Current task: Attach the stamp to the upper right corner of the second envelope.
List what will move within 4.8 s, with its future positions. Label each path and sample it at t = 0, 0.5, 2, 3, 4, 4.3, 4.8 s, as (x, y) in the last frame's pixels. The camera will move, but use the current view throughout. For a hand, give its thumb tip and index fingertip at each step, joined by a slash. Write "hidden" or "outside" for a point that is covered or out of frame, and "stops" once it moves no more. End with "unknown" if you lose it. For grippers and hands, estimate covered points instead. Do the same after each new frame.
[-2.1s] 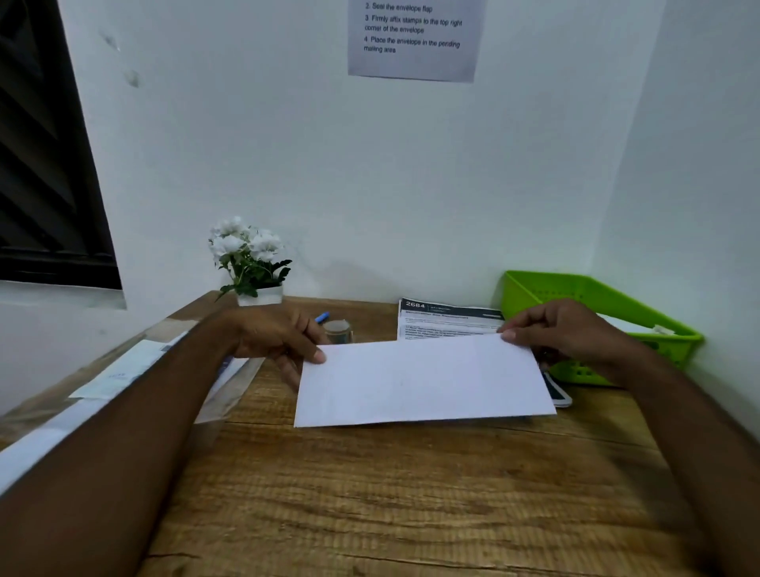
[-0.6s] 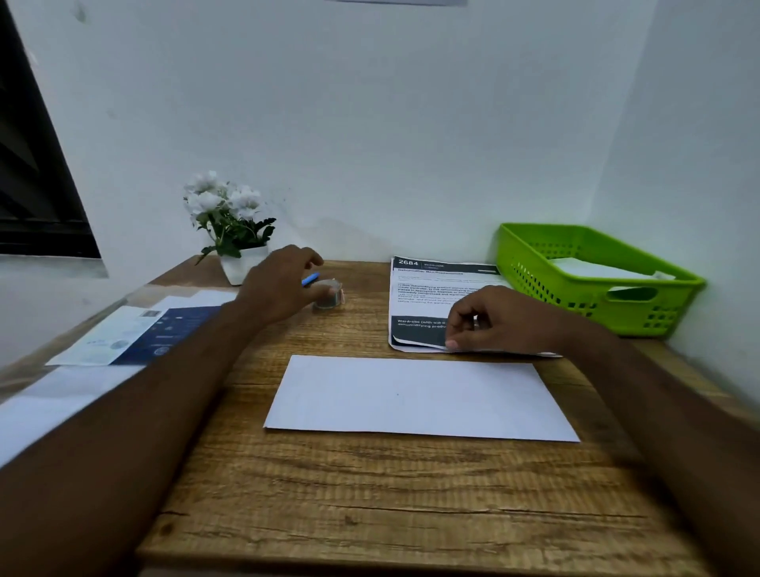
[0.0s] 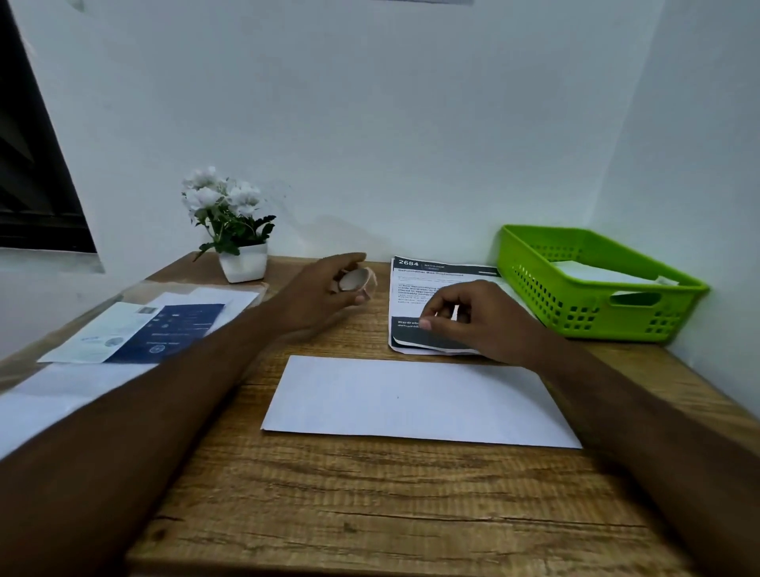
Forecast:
white envelope: (416, 401) (416, 401) (416, 401) (416, 401) (401, 414) (356, 383) (352, 383)
roll of stamps: (357, 283) (409, 293) (355, 303) hidden (344, 298) hidden hidden
pink postage stamp: hidden (419, 295) (435, 295) (449, 303) (464, 291) (461, 281) (447, 298)
left hand: (364, 298)/(363, 255) (416, 310)/(419, 271) (343, 302)/(367, 276) (405, 311)/(401, 312) (473, 366)/(457, 360) (423, 311)/(419, 297) (423, 294)/(419, 302)
right hand: (420, 322)/(426, 325) (418, 311)/(430, 291) (430, 302)/(439, 296) (445, 298)/(446, 296) (464, 293)/(461, 287) (462, 274)/(461, 275) (446, 290)/(440, 292)

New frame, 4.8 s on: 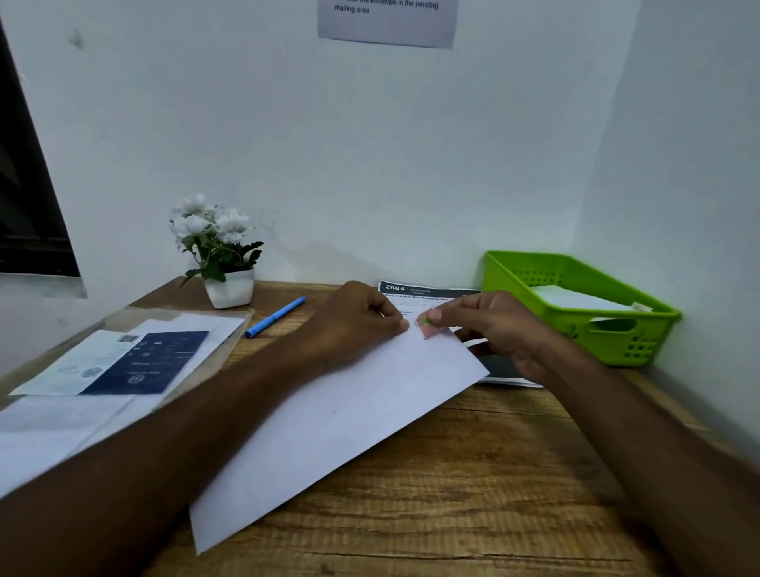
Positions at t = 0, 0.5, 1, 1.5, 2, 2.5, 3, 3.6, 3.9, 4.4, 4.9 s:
left hand: (406, 322)/(402, 330) (413, 311)/(414, 313) (416, 308)/(413, 318) (413, 307)/(412, 313) (413, 305)/(411, 313) (415, 302)/(410, 313) (409, 302)/(406, 312) (403, 303)/(407, 310) (396, 304)/(405, 308) stops
right hand: (428, 318)/(422, 320) (426, 318)/(427, 316) (424, 314)/(425, 313) (422, 312)/(429, 313) (414, 303)/(427, 311) (418, 304)/(427, 296) (414, 318)/(416, 319) (426, 334)/(416, 319) (423, 328)/(407, 319) (422, 345)/(408, 336) (426, 317)/(417, 328)

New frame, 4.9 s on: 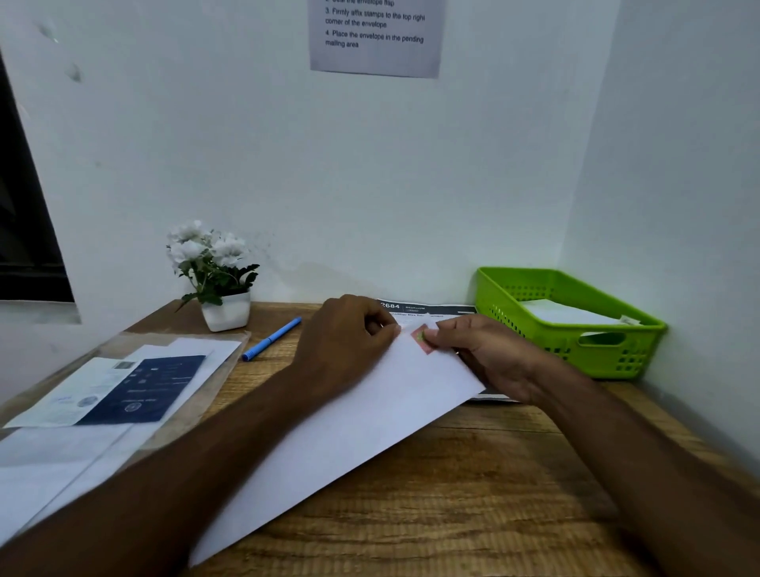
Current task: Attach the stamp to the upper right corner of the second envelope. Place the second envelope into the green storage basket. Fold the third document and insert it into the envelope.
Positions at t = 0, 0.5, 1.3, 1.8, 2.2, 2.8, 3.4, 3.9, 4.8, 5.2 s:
white envelope: (335, 424) (388, 300) (381, 247) (454, 270) (605, 315) (587, 314) (547, 312) stops
pink postage stamp: (424, 338) (484, 278) (453, 311) (518, 336) (674, 366) hidden hidden hidden hidden hidden
printed sheet numbered 2684: (427, 313) (427, 313) (427, 313) (427, 313) (427, 313) (427, 313) (427, 313) (427, 313) (429, 345) (429, 339)
left hand: (395, 323)/(397, 328) (427, 336)/(412, 368) (378, 306)/(375, 288) (436, 312)/(419, 267) (622, 356)/(579, 336) (593, 318)/(568, 328) (558, 339)/(544, 309) (401, 349)/(390, 351) (396, 389)/(390, 381) (388, 368)/(392, 364)
right hand: (422, 336)/(413, 347) (485, 269)/(468, 267) (439, 315)/(438, 309) (518, 334)/(502, 321) (666, 363)/(647, 356) (635, 324)/(632, 314) (613, 307)/(602, 319) (451, 362)/(446, 324) (429, 398)/(427, 380) (439, 369)/(434, 365)

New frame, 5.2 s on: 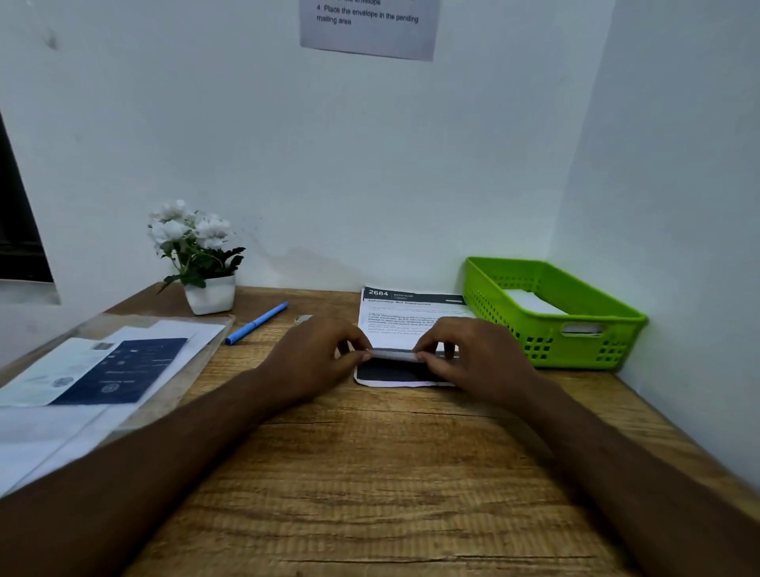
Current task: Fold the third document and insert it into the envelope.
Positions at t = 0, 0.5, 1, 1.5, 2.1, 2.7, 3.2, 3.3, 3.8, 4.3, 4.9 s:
roll of stamps: (304, 320) (304, 320) (304, 320) (304, 320) (304, 320) (298, 326) (279, 318) (279, 316) hidden hidden (270, 332)
printed sheet numbered 2684: (412, 326) (413, 323) (399, 389) (356, 508) (319, 510) (360, 415) (365, 408) stops
left hand: (372, 354)/(375, 350) (339, 329)/(344, 325) (295, 413)/(308, 412) (232, 548)/(258, 528) (254, 506)/(256, 496) (314, 329)/(297, 305) (279, 323)/(288, 305) (278, 322)/(289, 303) (316, 339)/(303, 325) (319, 337)/(302, 288) (275, 307)/(297, 297)
right hand: (422, 356)/(418, 352) (474, 328)/(473, 323) (501, 423)/(497, 412) (503, 528)/(485, 516) (469, 538)/(460, 506) (376, 338)/(379, 343) (400, 333)/(404, 326) (402, 335)/(413, 319) (402, 343)/(420, 305) (420, 339)/(417, 328) (435, 317)/(432, 315)

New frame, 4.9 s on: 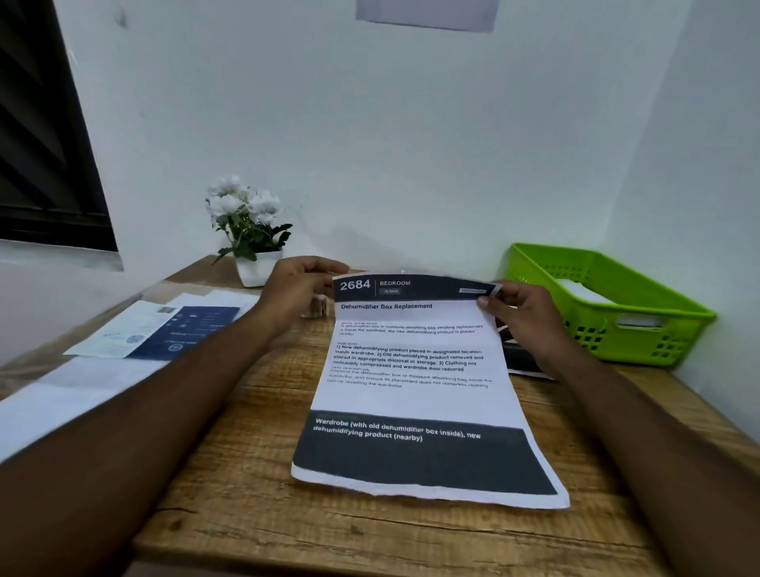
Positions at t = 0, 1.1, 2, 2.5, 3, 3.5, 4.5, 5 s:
printed sheet numbered 2684: (420, 381) (425, 401) (417, 389) (411, 401) (415, 413) (417, 406) (420, 419) (409, 430)
left hand: (324, 282)/(345, 273) (337, 339)/(353, 315) (350, 326)/(360, 301) (324, 346)/(341, 345) (371, 366)/(367, 356) (362, 391)/(362, 365) (340, 422)/(365, 388) (374, 421)/(372, 398)
right hand: (481, 301)/(479, 298) (493, 330)/(468, 331) (479, 351)/(471, 330) (485, 382)/(477, 373) (504, 383)/(465, 383) (473, 416)/(451, 370) (490, 428)/(434, 390) (413, 436)/(389, 396)

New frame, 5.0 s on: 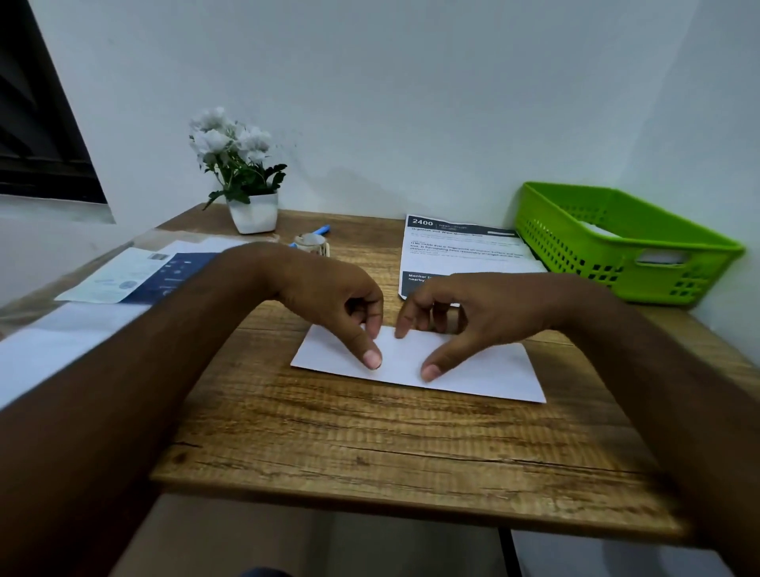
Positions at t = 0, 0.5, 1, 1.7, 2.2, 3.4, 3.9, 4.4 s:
white envelope: (64, 332) (64, 332) (64, 332) (64, 332) (64, 332) (191, 251) (314, 224) (361, 228)
left hand: (379, 359)/(376, 338) (372, 368)/(372, 337) (369, 352)/(367, 327) (265, 306)/(281, 295) (95, 308)/(94, 299) (76, 269)/(67, 268) (235, 176)/(213, 193) (398, 229)/(377, 145)
right hand: (419, 373)/(394, 336) (462, 377)/(435, 335) (487, 358)/(470, 337) (354, 298)/(365, 296) (21, 395)/(40, 348) (209, 244)/(186, 224) (446, 205)/(442, 193) (468, 213)/(459, 207)

